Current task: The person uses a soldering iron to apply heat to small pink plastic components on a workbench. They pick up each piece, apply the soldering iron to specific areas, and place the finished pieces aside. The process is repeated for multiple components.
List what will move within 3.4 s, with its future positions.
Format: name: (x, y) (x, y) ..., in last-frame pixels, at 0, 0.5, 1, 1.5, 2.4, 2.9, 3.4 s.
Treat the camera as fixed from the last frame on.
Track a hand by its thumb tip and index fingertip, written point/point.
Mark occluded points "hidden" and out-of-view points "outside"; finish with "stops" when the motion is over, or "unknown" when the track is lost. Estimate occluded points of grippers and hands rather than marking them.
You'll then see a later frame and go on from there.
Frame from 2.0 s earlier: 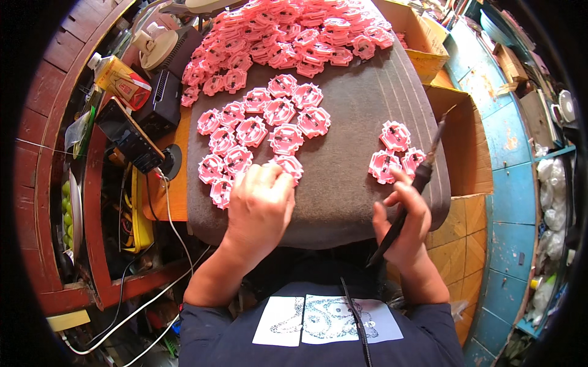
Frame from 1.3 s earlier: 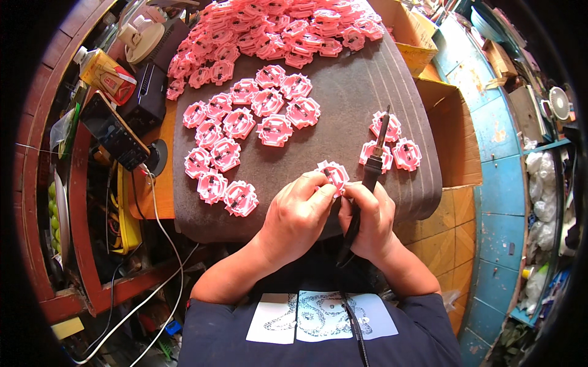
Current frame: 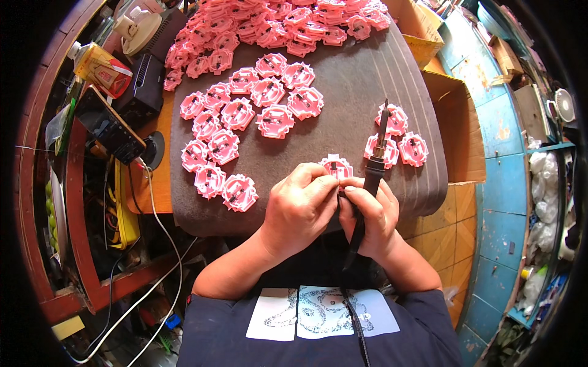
black soldering iron: (374, 172) (399, 183) (376, 222) (373, 228) (372, 226) (372, 228) (398, 194)
right hand: (342, 199)/(348, 188) (362, 238)/(383, 196) (372, 252)/(378, 232) (373, 254)/(375, 237) (373, 252)/(376, 236) (374, 251)/(375, 236) (379, 221)/(394, 202)

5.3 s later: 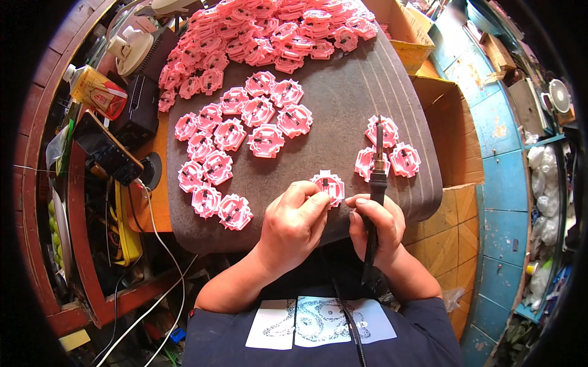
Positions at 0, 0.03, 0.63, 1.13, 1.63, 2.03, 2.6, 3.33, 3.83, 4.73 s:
black soldering iron: (378, 184) (378, 185) (380, 176) (383, 151) (354, 171) (350, 168) (352, 166) (349, 186) (372, 191) (371, 201)
pink plastic component: (327, 188) (327, 188) (326, 189) (352, 171) (360, 165) stops
pink plastic component: (234, 212) (234, 212) (234, 212) (257, 205) (311, 199) (314, 190) stops
left hand: (325, 207)/(328, 197) (325, 207)/(328, 197) (323, 207)/(322, 192) (266, 224)/(262, 213) (316, 222)/(307, 213) (306, 215)/(311, 200) (316, 209)/(321, 198) (318, 205)/(324, 196) (316, 203)/(317, 196) (315, 201)/(314, 197)
right hand: (351, 214)/(356, 199) (350, 214)/(355, 199) (337, 212)/(355, 190) (350, 185)/(359, 153) (334, 208)/(332, 194) (330, 211)/(328, 190) (329, 205)/(332, 185) (327, 217)/(328, 204) (338, 231)/(349, 210) (343, 260)/(358, 216)

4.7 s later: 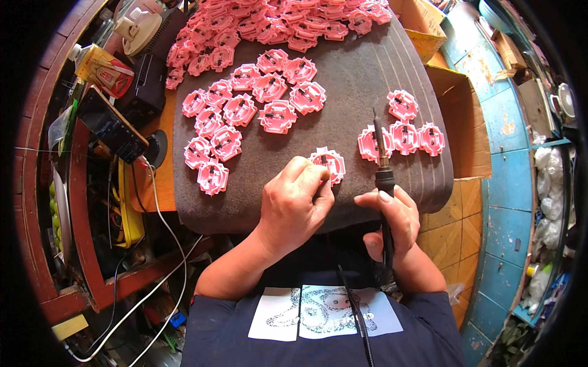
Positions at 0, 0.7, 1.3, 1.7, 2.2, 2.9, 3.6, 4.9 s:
black soldering iron: (385, 182) (366, 221) (367, 223) (373, 221) (391, 182) (383, 170) (384, 164) (391, 129)
pink plastic component: (327, 166) (327, 165) (327, 165) (328, 165) (328, 166) (327, 167) (327, 167) (352, 144)
left hand: (326, 181)/(326, 176) (327, 182)/(327, 176) (326, 182)/(326, 175) (326, 182)/(326, 175) (326, 183)/(326, 176) (327, 184)/(327, 177) (330, 185)/(327, 178) (294, 144)/(289, 131)
right hand: (354, 242)/(372, 196) (366, 245)/(370, 230) (368, 245)/(371, 230) (372, 246)/(378, 228) (369, 211)/(378, 195) (357, 199)/(359, 186) (354, 197)/(360, 177) (356, 166)/(366, 131)

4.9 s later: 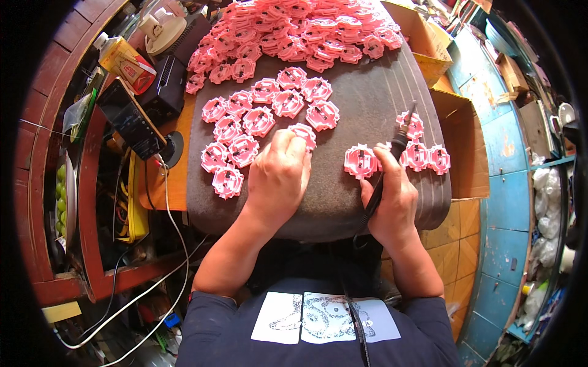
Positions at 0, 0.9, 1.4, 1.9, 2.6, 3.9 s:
black soldering iron: (397, 149) (369, 161) (377, 191) (365, 186) (394, 201) (366, 233)
pink plastic component: (301, 138) (332, 176) stops
left hand: (306, 157)/(304, 145) (332, 199)/(338, 185) (331, 197)/(335, 186) (324, 195)/(330, 186) stops
right hand: (363, 181)/(374, 149) (340, 201)/(348, 172) (337, 217)/(344, 200) (333, 217)/(337, 200) (362, 259)/(382, 211) (362, 252)/(369, 238)

